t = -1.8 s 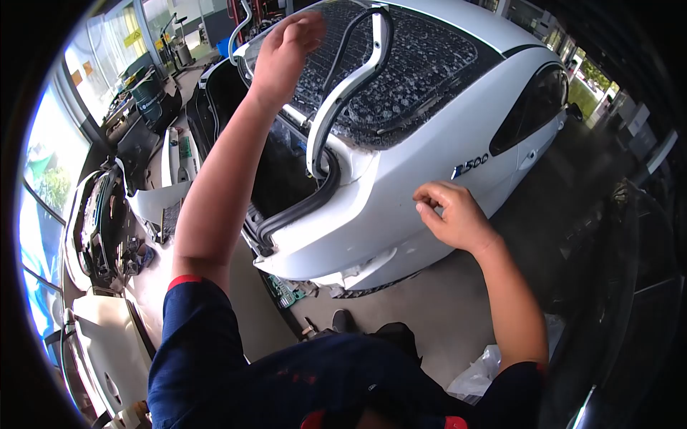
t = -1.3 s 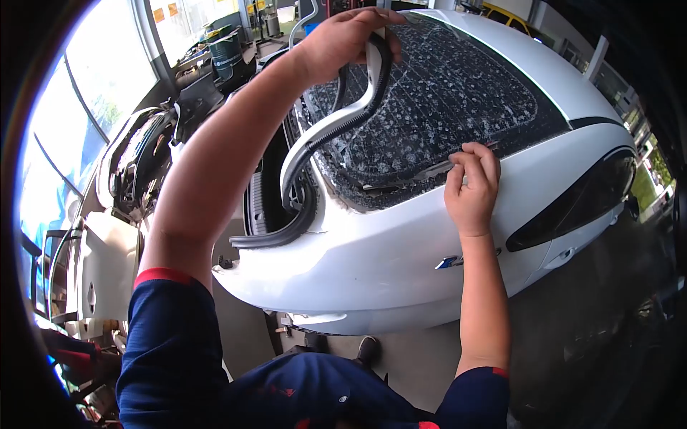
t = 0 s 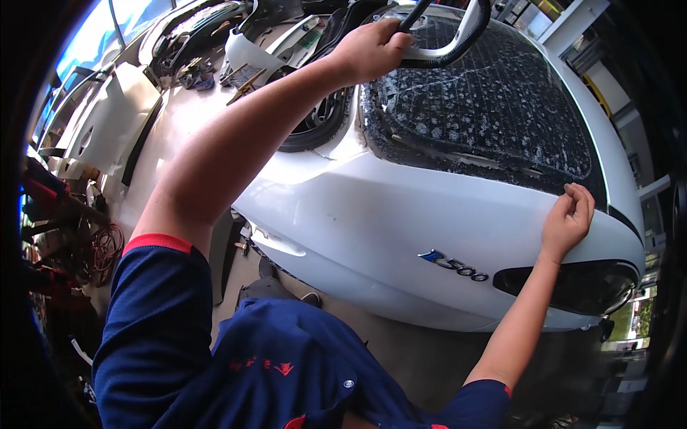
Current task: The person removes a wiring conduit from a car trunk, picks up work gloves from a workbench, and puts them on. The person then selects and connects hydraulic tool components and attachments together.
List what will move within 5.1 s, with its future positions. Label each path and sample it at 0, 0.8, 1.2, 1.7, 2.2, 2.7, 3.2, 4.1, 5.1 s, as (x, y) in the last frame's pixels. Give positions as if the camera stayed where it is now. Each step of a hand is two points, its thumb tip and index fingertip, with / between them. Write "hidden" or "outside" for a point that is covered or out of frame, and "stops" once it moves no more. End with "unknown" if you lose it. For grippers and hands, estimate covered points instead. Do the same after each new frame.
white trunk hinge arm with black conduit: (432, 56) (425, 57) (388, 53) (388, 62) (391, 72) (428, 88) (464, 101) (390, 106) (293, 106)
left hand: (406, 36)/(400, 41) (404, 39)/(399, 41) (402, 37)/(402, 39) outside outside/(508, 14) outside/(502, 15) outside/(502, 14) (288, 1)/(307, 14) (280, 35)/(262, 48)
right hand: (570, 194)/(566, 185) (570, 195)/(567, 187) (572, 195)/(570, 188) (570, 197)/(566, 192) (571, 198)/(568, 193) (571, 197)/(570, 188) (572, 185)/(577, 179) (574, 189)/(579, 187) (569, 175)/(567, 175)

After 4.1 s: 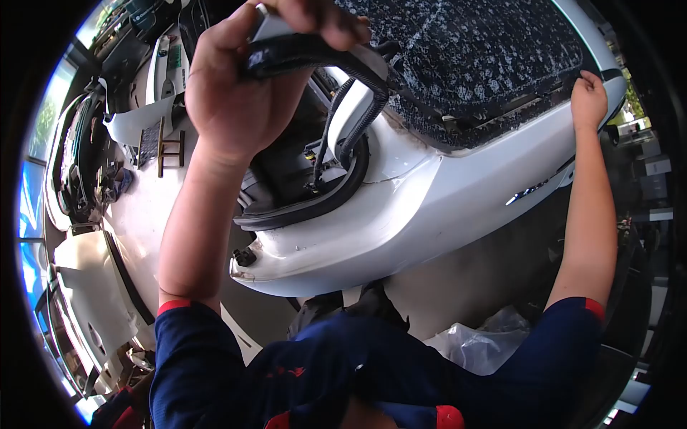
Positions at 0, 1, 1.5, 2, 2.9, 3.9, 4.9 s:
white trunk hinge arm with black conduit: (360, 64) (255, 139) (294, 73) (340, 17) (340, 17) hidden hidden
left hand: (206, 24)/(289, 26) (219, 93)/(212, 138) unknown

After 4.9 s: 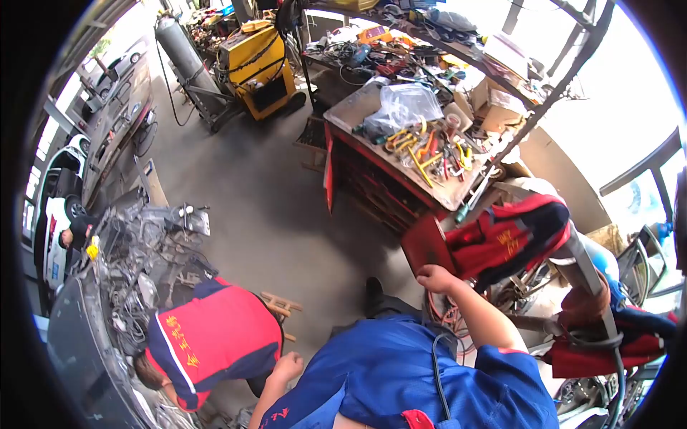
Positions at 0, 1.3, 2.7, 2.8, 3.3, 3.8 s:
bundle of blue-cuffed work gloves: (451, 21) (451, 21) (474, 11) (481, 8) (458, 13) (444, 26)
left hand: (300, 358)/(297, 357) (233, 131)/(236, 135) (241, 97)/(242, 102) (244, 94)/(245, 99) stops
right hand: (417, 279)/(416, 276) (334, 83)/(339, 84) (466, 8)/(474, 11) (471, 5)/(478, 9) (454, 8)/(462, 11) (443, 19)/(452, 17)

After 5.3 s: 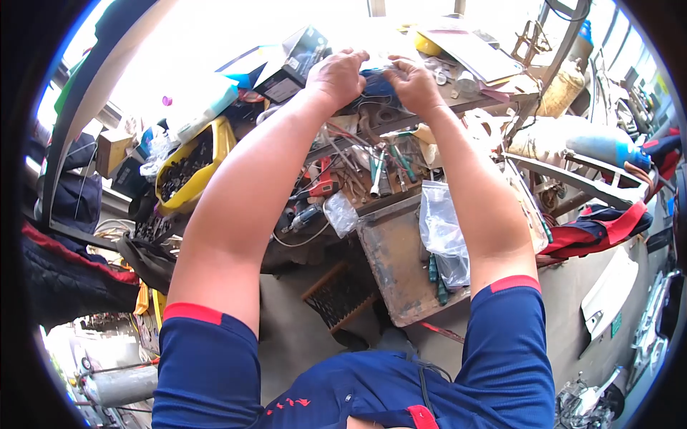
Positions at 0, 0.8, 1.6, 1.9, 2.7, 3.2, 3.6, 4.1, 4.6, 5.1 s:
white work glove with blue cuff: hidden (288, 39) (219, 378) outside outside outside outside outside outside (118, 408)
white work glove with blue cuff: hidden (293, 52) (224, 377) outside outside outside outside outside outside (124, 415)
left hand: (361, 73)/(364, 57) (244, 46)/(247, 44) (246, 397)/(233, 392) outside outside outside outside outside (130, 428)/(131, 427) (116, 406)/(114, 401)
right hand: (381, 72)/(386, 63) (363, 81)/(375, 60) (229, 387)/(229, 377) outside outside outside outside outside outside (121, 413)/(123, 412)

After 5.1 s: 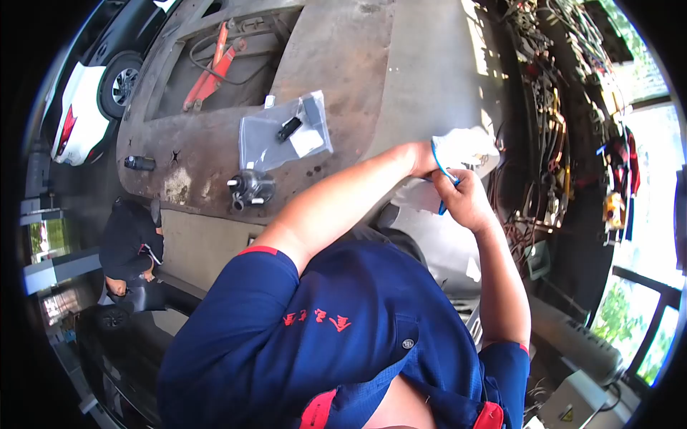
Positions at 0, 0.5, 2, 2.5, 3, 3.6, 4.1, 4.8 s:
white work glove with blue cuff: (464, 149) (502, 47) outside (409, 1) (409, 8) outside outside outside
white work glove with blue cuff: (419, 196) (472, 79) outside outside outside outside outside outside
left hand: (480, 157)/(494, 147) (520, 61)/(527, 61) (405, 0)/(403, 5) (414, 1)/(413, 5) outside/(417, 0) (426, 3)/(425, 6) outside outside
right hand: (434, 173)/(437, 193) (480, 64)/(491, 81) outside outside outside outside outside outside

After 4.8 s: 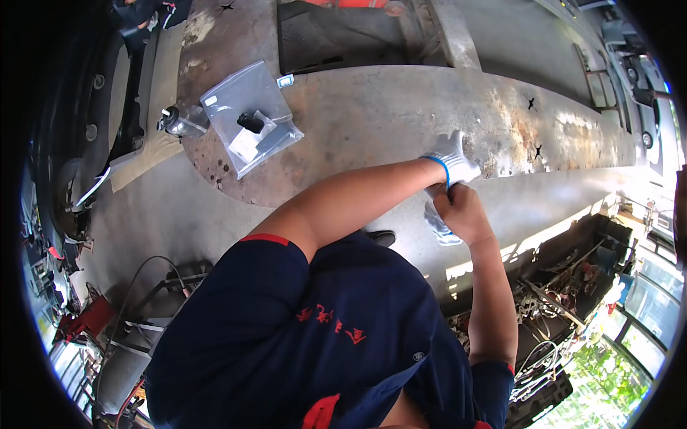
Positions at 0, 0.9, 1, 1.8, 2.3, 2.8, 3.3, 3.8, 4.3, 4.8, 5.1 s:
white work glove with blue cuff: (454, 161) (479, 175) (493, 176) (509, 186) (574, 299) (588, 404) (553, 386) (548, 385) (600, 373) (577, 386) (562, 387)
white work glove with blue cuff: (441, 223) (439, 231) hidden hidden hidden hidden hidden (421, 315) (410, 333) (426, 344) (432, 351)
left hand: (475, 168)/(456, 136) (493, 169)/(501, 176) (504, 163)/(514, 172) (522, 202)/(532, 192) (571, 345)/(579, 355) outside outside outside (552, 426)/(543, 419) outside outside
right hand: (440, 191)/(446, 202) (452, 210)/(453, 218) (457, 209)/(459, 217) (466, 218)/(464, 227) (472, 230)/(474, 218) (448, 279)/(442, 284) (443, 293)/(436, 296) (445, 297)/(437, 300) (433, 319)/(424, 319) (448, 335)/(441, 334) (451, 348)/(444, 346)

